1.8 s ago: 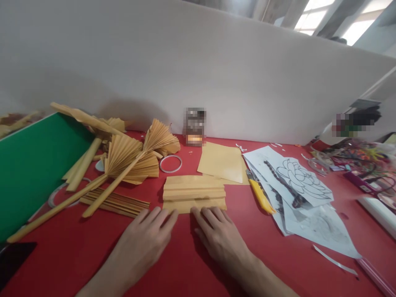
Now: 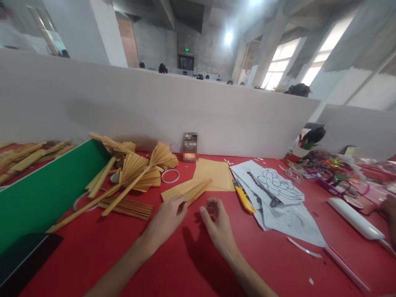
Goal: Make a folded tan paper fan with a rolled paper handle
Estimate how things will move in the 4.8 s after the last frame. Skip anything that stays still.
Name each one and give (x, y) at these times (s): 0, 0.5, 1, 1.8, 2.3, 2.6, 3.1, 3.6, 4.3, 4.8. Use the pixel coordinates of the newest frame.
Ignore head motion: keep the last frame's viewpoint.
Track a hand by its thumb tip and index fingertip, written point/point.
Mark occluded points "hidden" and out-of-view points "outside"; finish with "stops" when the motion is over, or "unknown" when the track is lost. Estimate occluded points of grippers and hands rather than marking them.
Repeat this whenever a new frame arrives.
pleated tan paper sheet: (186, 192) (189, 194) (200, 171) (191, 196) (190, 197) (190, 196) (190, 195) (190, 195) (191, 196) (192, 199)
left hand: (187, 204)/(191, 205) (197, 212)/(203, 205) (170, 196)/(168, 186) (185, 212)/(189, 217) (182, 209)/(188, 212) (186, 206)/(187, 213) (183, 206)/(178, 217) (183, 208)/(179, 215) (183, 214)/(197, 210) (178, 215)/(195, 210)
right hand: (205, 207)/(207, 203) (202, 199)/(203, 198) (206, 192)/(201, 191) (204, 207)/(201, 211) (205, 200)/(207, 206) stops

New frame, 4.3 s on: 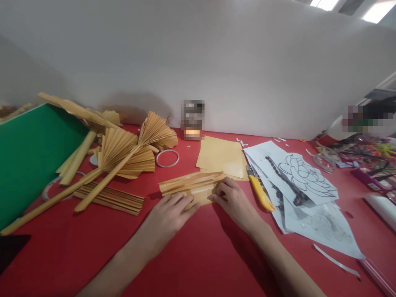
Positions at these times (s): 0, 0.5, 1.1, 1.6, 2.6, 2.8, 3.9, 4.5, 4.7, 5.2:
left hand: (182, 210)/(200, 206) (176, 211)/(197, 205) (171, 205)/(170, 213) (173, 206)/(168, 218) (173, 208)/(166, 222) (172, 209)/(166, 222) (174, 222)/(208, 208) (198, 222)/(210, 202) (194, 226)/(206, 202) (170, 243)/(181, 221)
right hand: (213, 194)/(219, 200) (212, 195)/(216, 199) (212, 196)/(217, 200) (212, 196)/(219, 201) (213, 197)/(225, 200) (213, 198)/(225, 200) (218, 194)/(224, 197) (214, 219)/(204, 201) (218, 221)/(210, 202) (212, 213)/(207, 198)

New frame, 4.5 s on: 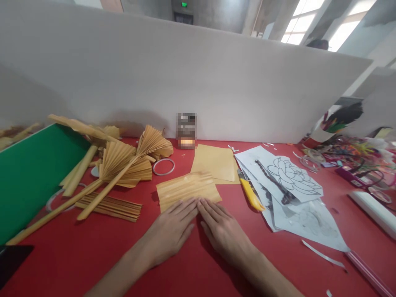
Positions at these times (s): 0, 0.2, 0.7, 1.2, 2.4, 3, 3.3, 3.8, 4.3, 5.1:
pleated tan paper sheet: (188, 191) (187, 192) (183, 196) (182, 201) (177, 220) (183, 204) (190, 193) (191, 210) (188, 192) (187, 190)
left hand: (192, 224)/(203, 205) (189, 228)/(199, 205) (166, 247)/(176, 223) (161, 263)/(168, 237) (208, 285)/(215, 254) (171, 201)/(182, 188) (166, 213)/(184, 205) (180, 233)/(189, 229) (177, 206)/(181, 209) (174, 202)/(180, 204)
right hand: (207, 220)/(197, 204) (211, 222)/(203, 205) (205, 216)/(201, 202) (172, 258)/(172, 227) (198, 216)/(197, 196) (204, 213)/(183, 201) (213, 215)/(195, 211) (203, 227)/(201, 228) (200, 203)/(199, 207) (201, 195)/(209, 200)

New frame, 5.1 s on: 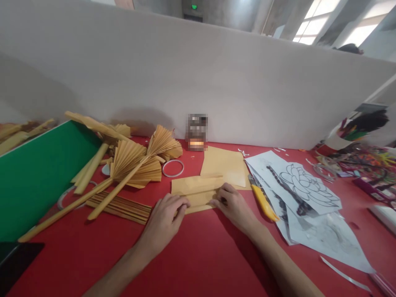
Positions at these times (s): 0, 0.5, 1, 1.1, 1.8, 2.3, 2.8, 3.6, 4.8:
left hand: (185, 205)/(190, 208) (184, 207)/(186, 210) (181, 209)/(188, 207) (178, 211)/(191, 204) (197, 229)/(208, 206) (196, 230)/(207, 207) (207, 222)/(219, 202) (203, 227)/(214, 205) (193, 232)/(200, 213)
right hand: (212, 199)/(220, 205) (213, 200)/(222, 205) (215, 198)/(224, 204) (215, 198)/(224, 204) (217, 196)/(226, 203) (220, 196)/(228, 201) (221, 194)/(230, 202) (219, 224)/(217, 203) (222, 223)/(220, 203)

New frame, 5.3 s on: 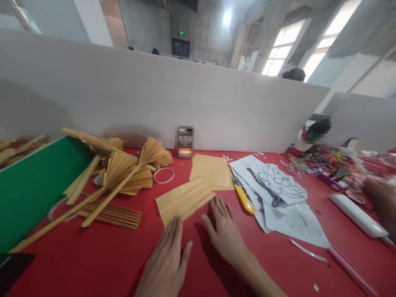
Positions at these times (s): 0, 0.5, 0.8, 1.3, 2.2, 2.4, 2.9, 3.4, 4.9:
pleated tan paper sheet: (184, 200) (172, 219) (199, 186) (191, 194) (189, 195) (190, 194) (190, 194) (190, 193) (191, 198)
right hand: (205, 216)/(210, 198) (194, 209)/(193, 191) (211, 192)/(201, 182) (194, 207)/(193, 209) (202, 197)/(208, 203) (202, 196)/(207, 203) (204, 195)/(209, 202) (203, 196)/(209, 203) (211, 195)/(214, 199)

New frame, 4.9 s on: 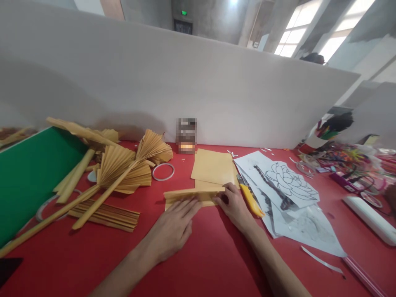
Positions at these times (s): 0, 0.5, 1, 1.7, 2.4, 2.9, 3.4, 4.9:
pleated tan paper sheet: (194, 197) (194, 196) (194, 196) (193, 195) (187, 189) (180, 176) (192, 201) (194, 197)
left hand: (189, 220)/(204, 203) (190, 221)/(204, 204) (163, 232)/(177, 212) (159, 233)/(174, 212) (178, 211)/(184, 214) (184, 210)/(191, 208) (180, 217)/(188, 216) (173, 208)/(180, 206)
right hand: (215, 195)/(218, 200) (204, 217)/(197, 202) (200, 217)/(199, 202) (222, 219)/(215, 206) (215, 229)/(209, 214) (209, 196)/(202, 194) (204, 216)/(200, 216) (218, 201)/(224, 207)

